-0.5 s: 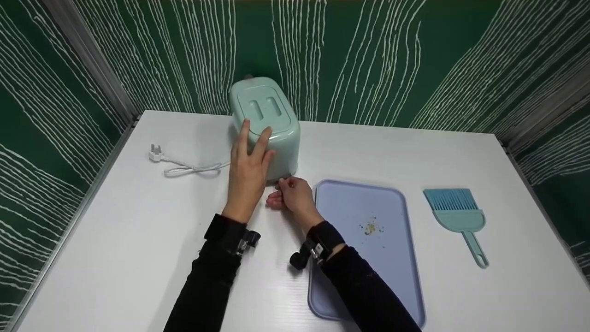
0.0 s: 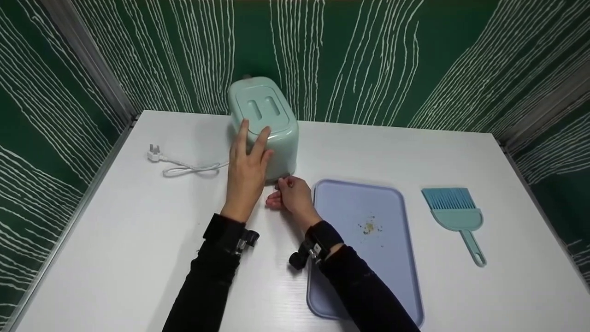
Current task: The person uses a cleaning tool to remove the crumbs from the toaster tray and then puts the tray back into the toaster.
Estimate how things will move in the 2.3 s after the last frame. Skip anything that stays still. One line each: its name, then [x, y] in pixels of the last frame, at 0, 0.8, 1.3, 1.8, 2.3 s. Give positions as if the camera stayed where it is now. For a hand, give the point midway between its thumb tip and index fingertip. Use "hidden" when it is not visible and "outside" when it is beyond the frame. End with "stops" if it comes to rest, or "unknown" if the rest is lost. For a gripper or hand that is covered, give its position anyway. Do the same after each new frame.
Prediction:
right hand: [289, 182] [289, 182] [284, 183] [297, 183] [334, 178]

